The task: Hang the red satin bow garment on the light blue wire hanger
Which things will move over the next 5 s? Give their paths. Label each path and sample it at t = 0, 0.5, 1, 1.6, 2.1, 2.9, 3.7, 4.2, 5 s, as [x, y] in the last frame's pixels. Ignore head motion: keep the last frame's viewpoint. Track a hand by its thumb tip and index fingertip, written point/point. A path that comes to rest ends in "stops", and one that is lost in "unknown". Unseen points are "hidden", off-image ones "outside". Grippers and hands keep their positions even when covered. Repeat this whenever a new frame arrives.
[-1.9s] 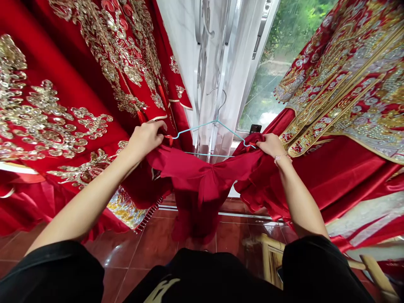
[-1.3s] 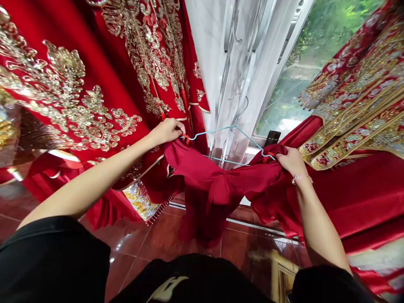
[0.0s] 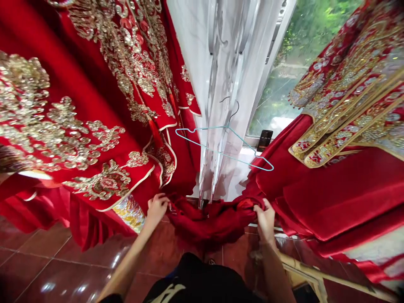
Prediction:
red satin bow garment: [208, 224] [217, 233] [193, 238] [195, 235] [192, 249] [201, 241] [203, 216] [205, 210] [202, 210]
light blue wire hanger: [225, 143] [225, 143] [225, 143] [225, 143] [225, 143] [225, 143] [225, 143] [225, 143] [213, 152]
left hand: [167, 204]/[169, 209] [198, 226]/[204, 222] [212, 212]/[208, 213] [193, 210]/[188, 213] [200, 220]/[202, 216] [165, 242]/[168, 245] [154, 179]/[159, 175] unknown
right hand: [255, 206]/[257, 207] [236, 218]/[238, 215] [213, 216]/[215, 212] [224, 215]/[223, 211] [201, 237]/[195, 234] [234, 235]/[228, 215] [281, 183]/[281, 167] [263, 155]/[263, 145] [250, 153]/[249, 146]

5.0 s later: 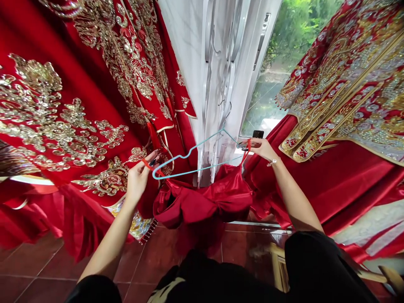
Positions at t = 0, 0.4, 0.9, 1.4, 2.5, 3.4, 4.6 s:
red satin bow garment: [202, 206] [207, 207] [207, 210] [205, 214] [196, 214] [199, 211] [206, 212]
light blue wire hanger: [211, 150] [217, 140] [211, 150] [220, 143] [218, 150] [216, 149] [221, 147]
left hand: [154, 162]/[156, 153] [153, 179]/[155, 168] [154, 185]/[156, 173] [150, 179]/[152, 168] [150, 156]/[154, 146] [164, 153]/[168, 150] [157, 184]/[158, 183]
right hand: [244, 151]/[243, 145] [257, 149]/[254, 141] [253, 152]/[247, 145] [250, 151]/[245, 147] [250, 152]/[243, 149] [254, 157]/[250, 148] [251, 198]/[252, 195]

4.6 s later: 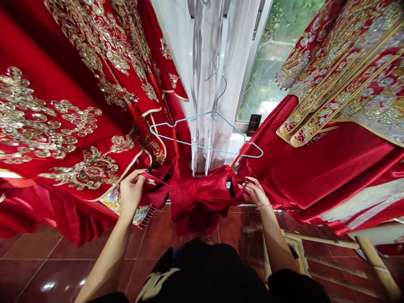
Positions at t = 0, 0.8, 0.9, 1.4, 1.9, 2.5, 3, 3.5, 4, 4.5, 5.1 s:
red satin bow garment: [201, 198] [203, 190] [203, 187] [202, 186] [205, 184] [206, 182] [203, 182] [201, 183] [199, 185] [200, 184] [200, 180]
left hand: [147, 172]/[148, 171] [155, 135]/[136, 135] [159, 135]/[143, 133] [174, 130]/[170, 124] [182, 142]/[183, 131] [181, 137]/[181, 136] [180, 137]/[181, 135] [168, 148]/[170, 139] [165, 167]/[156, 173] [157, 154]/[141, 152] [168, 132]/[163, 133]
right hand: [246, 183]/[247, 180] [257, 152]/[290, 130] [259, 148]/[289, 127] [273, 143]/[291, 130] [274, 140]/[270, 140] [266, 122]/[261, 123] [257, 129]/[255, 129] [277, 143]/[275, 133] [252, 153]/[249, 152] [254, 142]/[252, 136] [259, 135]/[252, 133]

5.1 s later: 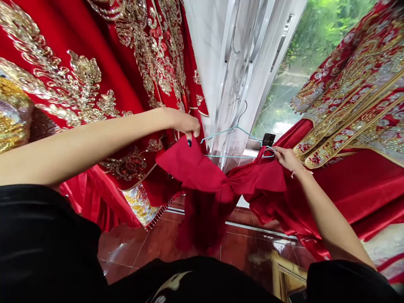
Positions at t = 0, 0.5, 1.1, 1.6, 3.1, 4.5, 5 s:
red satin bow garment: [213, 187] [215, 190] [219, 192] [218, 192] [223, 182] [216, 183] [211, 185]
left hand: [191, 141]/[187, 142] [207, 139]/[213, 127] [202, 134]/[213, 130] [204, 135]/[214, 131] [259, 152]/[264, 146] [259, 171]/[270, 165] [258, 177]/[260, 161]
right hand: [272, 152]/[266, 150] [273, 161]/[265, 159] [283, 149]/[283, 132] [258, 137]/[252, 125] [269, 154]/[275, 141] [279, 156]/[294, 146] [280, 149]/[290, 139]

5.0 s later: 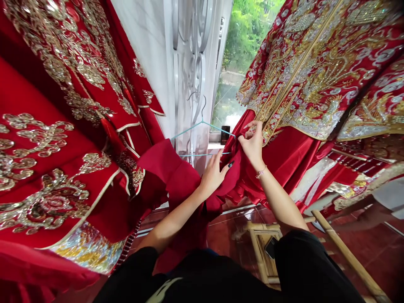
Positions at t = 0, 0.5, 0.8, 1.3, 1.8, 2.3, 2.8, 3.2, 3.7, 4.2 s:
red satin bow garment: [188, 187] [186, 183] [181, 188] [186, 197] stops
light blue wire hanger: [202, 138] [202, 138] [202, 138] [195, 140] stops
left hand: [228, 165]/[226, 150] [235, 164]/[233, 154] [220, 173]/[218, 161] [158, 144]/[160, 135] [165, 145]/[162, 128] [157, 151]/[160, 122] [156, 151]/[159, 124] [157, 150]/[159, 128] [154, 148]/[158, 137] [154, 149]/[157, 140]
right hand: [240, 136]/[245, 126] [234, 134]/[232, 123] [224, 144]/[221, 135] [218, 143]/[217, 139] [214, 149]/[217, 132] [227, 149]/[222, 135] [230, 148]/[224, 140] [225, 149]/[224, 137] [227, 151]/[223, 137] [229, 152]/[222, 135]

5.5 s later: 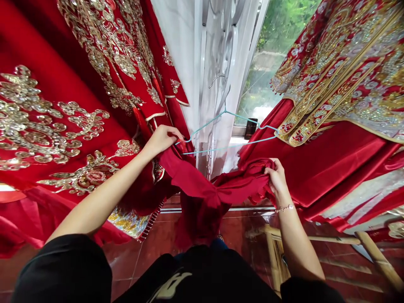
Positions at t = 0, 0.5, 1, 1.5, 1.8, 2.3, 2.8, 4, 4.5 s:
red satin bow garment: [207, 198] [204, 201] [201, 222] [202, 231] [202, 231] [206, 227] [207, 222] [203, 205] [193, 207]
light blue wire hanger: [226, 130] [224, 131] [219, 121] [219, 121] [219, 121] [219, 121] [219, 121] [218, 130] [213, 127]
left hand: [175, 141]/[185, 142] [168, 142]/[178, 144] [157, 210]/[163, 214] [162, 236]/[167, 233] [162, 236]/[166, 238] [177, 216]/[179, 218] [172, 213]/[177, 203] [144, 195]/[147, 183] [141, 150]/[155, 147]
right hand: [266, 170]/[268, 162] [262, 181]/[267, 168] [244, 213]/[235, 210] [250, 235]/[244, 234] [241, 235]/[236, 237] [236, 212]/[238, 219] unknown

